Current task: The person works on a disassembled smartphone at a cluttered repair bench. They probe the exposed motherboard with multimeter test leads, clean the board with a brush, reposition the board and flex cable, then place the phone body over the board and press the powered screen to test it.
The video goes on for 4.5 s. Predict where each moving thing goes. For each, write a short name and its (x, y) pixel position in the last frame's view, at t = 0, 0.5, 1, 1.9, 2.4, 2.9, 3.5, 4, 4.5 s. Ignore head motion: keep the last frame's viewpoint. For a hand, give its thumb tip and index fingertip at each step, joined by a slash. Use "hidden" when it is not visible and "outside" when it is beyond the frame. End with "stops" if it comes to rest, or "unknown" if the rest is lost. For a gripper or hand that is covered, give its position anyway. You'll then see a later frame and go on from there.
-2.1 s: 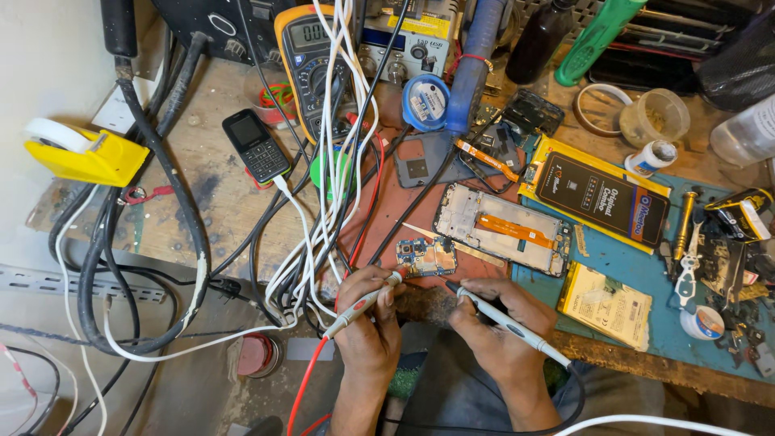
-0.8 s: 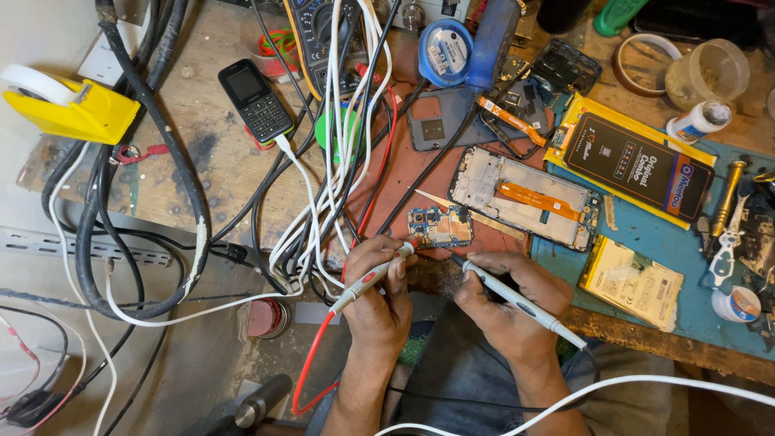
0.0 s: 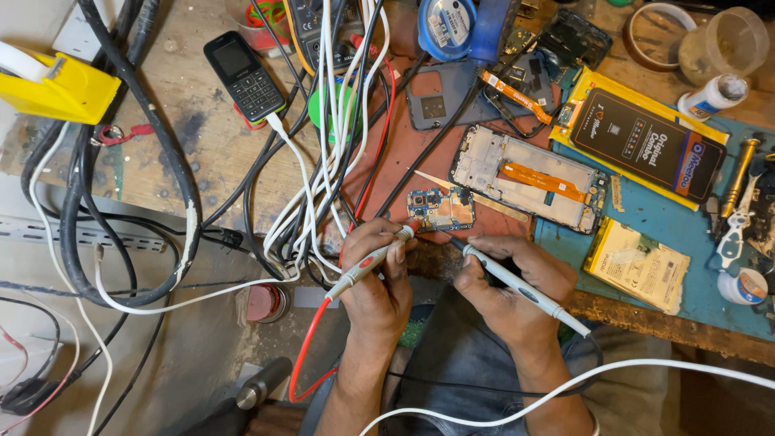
grey multimeter probe with red lead: (368, 263) (367, 263) (368, 263) (369, 265) (370, 272) (372, 267) (374, 267) (435, 297) (515, 281)
grey multimeter probe with black lead: (522, 288) (521, 288) (518, 294) (519, 293) (535, 294) (536, 294) (531, 293) (508, 296) (536, 268)
left hand: (397, 242)/(383, 234) (399, 241)/(383, 232) (399, 240)/(383, 232) (400, 242)/(386, 234) (407, 255)/(390, 242) (407, 252)/(388, 241) (408, 249)/(392, 241) (465, 274)/(450, 246) (403, 408)/(407, 382)
right hand: (465, 257)/(478, 240) (465, 257)/(480, 239) (464, 259)/(480, 241) (466, 260)/(481, 240) (478, 257)/(492, 241) (476, 256)/(492, 242) (477, 253)/(489, 242) (467, 268)/(488, 272) (489, 241)/(520, 247)

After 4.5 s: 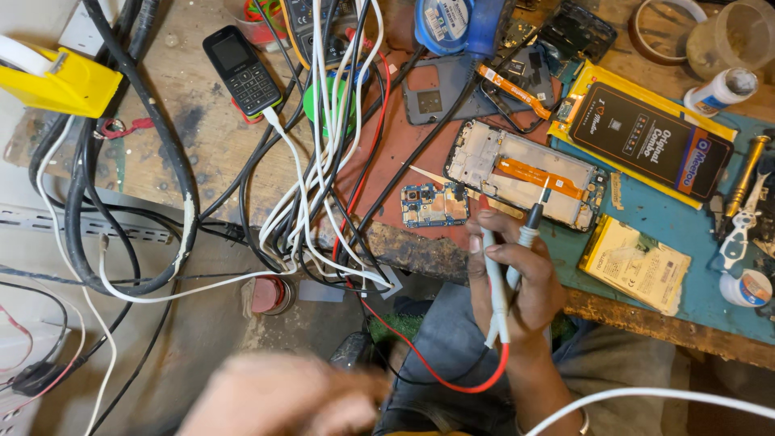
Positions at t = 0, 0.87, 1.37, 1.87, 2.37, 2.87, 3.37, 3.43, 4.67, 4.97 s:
grey multimeter probe with red lead: (494, 279) (505, 286) (506, 288) (508, 290) (507, 289) (480, 321) (424, 334) (370, 324) (366, 285) (364, 286)
grey multimeter probe with black lead: (516, 266) (524, 277) (524, 281) (525, 282) (526, 282) (518, 304) (528, 303) (527, 286) (494, 296) (492, 298)
right hand: (471, 239)/(499, 245) (481, 252)/(509, 256) (482, 253)/(510, 257) (482, 251)/(513, 256) (480, 250)/(510, 256) (472, 279)/(490, 276) (501, 301)/(500, 253) (506, 286)/(509, 237) (448, 255)/(459, 240) (445, 255)/(457, 241)

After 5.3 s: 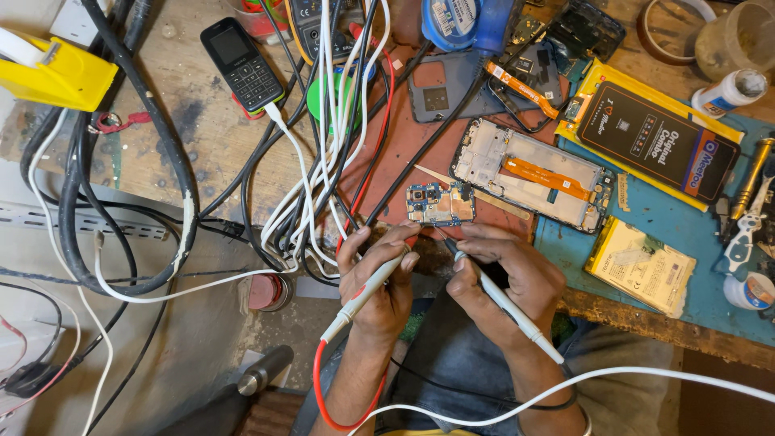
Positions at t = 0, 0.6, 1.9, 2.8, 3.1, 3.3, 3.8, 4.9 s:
grey multimeter probe with red lead: (366, 291) (367, 291) (375, 280) (372, 280) (372, 280) (373, 281) (361, 296) (220, 139)
grey multimeter probe with black lead: (506, 304) (513, 304) (502, 310) (499, 308) (500, 308) (498, 308) (420, 272) (180, 96)
left hand: (416, 251)/(397, 246) (417, 251)/(401, 245) (428, 247)/(412, 244) (426, 248)/(408, 244) (425, 248)/(408, 243) (426, 249)/(407, 244) (394, 310)/(390, 271) (237, 155)/(188, 120)
right hand: (450, 265)/(469, 245) (467, 258)/(479, 242) (453, 258)/(472, 243) (452, 259)/(472, 244) (452, 259)/(471, 244) (454, 261)/(473, 248) (430, 270)/(427, 240) (455, 255)/(465, 170)

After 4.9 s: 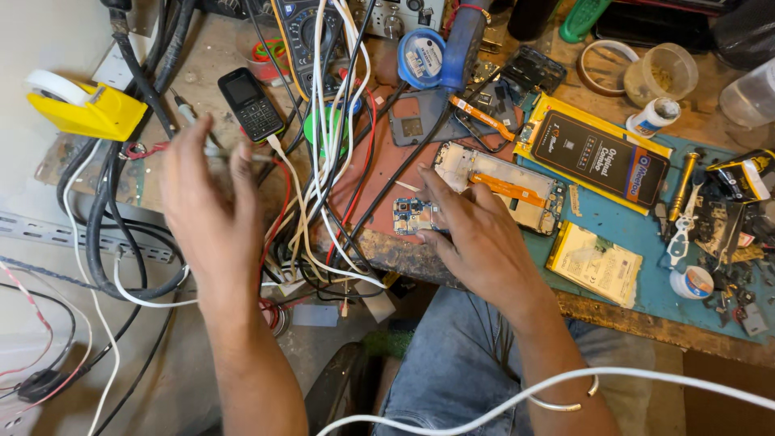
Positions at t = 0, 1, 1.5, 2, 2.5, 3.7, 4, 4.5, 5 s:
phone motherboard: (417, 217) (485, 137) (447, 144) (450, 149) (451, 154) (459, 157) (457, 157) stops
left hand: (247, 155)/(212, 126) (420, 203)/(420, 180) (433, 208)/(425, 186) (436, 201)/(427, 177) (439, 175)/(419, 139) (458, 176)/(445, 145) (454, 176)/(442, 148) (449, 171)/(437, 143) (448, 170)/(434, 143)
right hand: (424, 238)/(425, 165) (508, 141)/(509, 117) (465, 128)/(462, 114) (469, 128)/(458, 115) (470, 139)/(460, 131) (522, 219)/(535, 153) (503, 176)/(502, 151) (483, 176)/(480, 161) (510, 176)/(505, 163)

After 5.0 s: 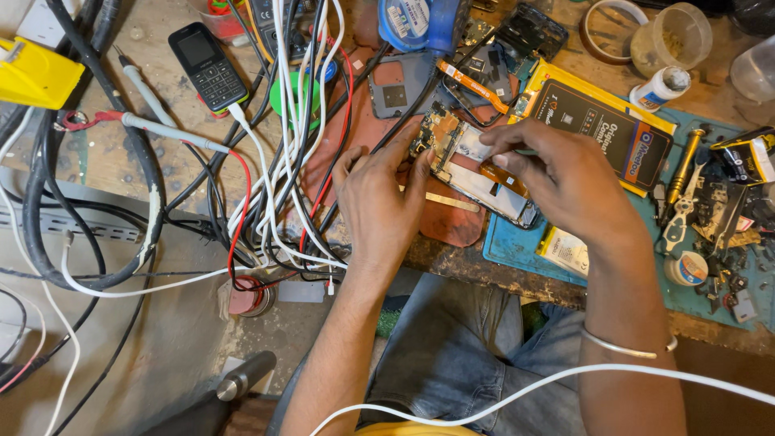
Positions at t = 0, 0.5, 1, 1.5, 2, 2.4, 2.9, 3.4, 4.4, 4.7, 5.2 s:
phone motherboard: (436, 134) (457, 134) (463, 133) (458, 131) (455, 136) (455, 139) (453, 137) (453, 135) (456, 146) (455, 148) (455, 138)
open phone frame with orange flex cable: (484, 176) (494, 190) stops
left hand: (431, 152)/(415, 121) (447, 160)/(431, 123) (448, 155)/(441, 117) (442, 152)/(434, 114) (438, 155)/(434, 117) (440, 156)/(438, 122) (448, 163)/(441, 106) (449, 162)/(444, 112) (452, 177)/(448, 127) (455, 174)/(450, 124) (451, 167)/(445, 118)
right hand: (500, 160)/(496, 145) (488, 155)/(496, 119) (481, 155)/(498, 99) (472, 150)/(492, 86) (473, 155)/(490, 89) (474, 157)/(496, 80) (470, 154)/(488, 75) (470, 153)/(493, 74) (476, 166)/(497, 81) (474, 165)/(492, 84) (474, 159)/(495, 77)

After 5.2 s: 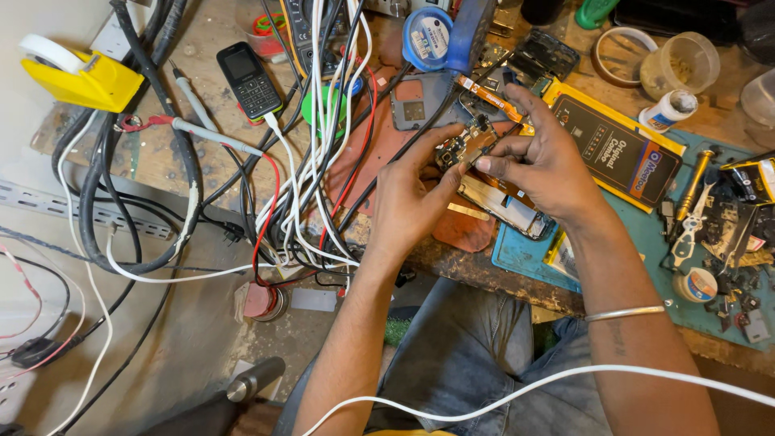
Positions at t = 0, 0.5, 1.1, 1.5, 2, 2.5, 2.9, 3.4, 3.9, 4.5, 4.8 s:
phone motherboard: (466, 144) (468, 148) (470, 147) (469, 146) (468, 147) (466, 146) (464, 148) (461, 149) (459, 147) (454, 148) (448, 152)
replacement screen in yellow and black wrap: (609, 148) (609, 148) (609, 148) (609, 148) (609, 148) (609, 148) (609, 148) (609, 148) (609, 148) (589, 144) (594, 152)
left hand: (461, 169)/(457, 125) (463, 172)/(460, 127) (463, 171)/(463, 128) (464, 171)/(462, 130) (464, 171)/(458, 123) (473, 167)/(453, 120) (475, 154)/(449, 117) (462, 159)/(450, 117) (464, 155)/(455, 114) (463, 152)/(451, 111) (459, 157)/(442, 113)
right hand: (484, 165)/(506, 90) (486, 168)/(501, 103) (483, 174)/(488, 111) (487, 171)/(483, 122) (494, 165)/(503, 113) (575, 280)/(601, 212) (591, 245)/(629, 190) (497, 107)/(508, 81) (502, 122)/(516, 69) (576, 178)/(598, 90) (577, 189)/(595, 94)

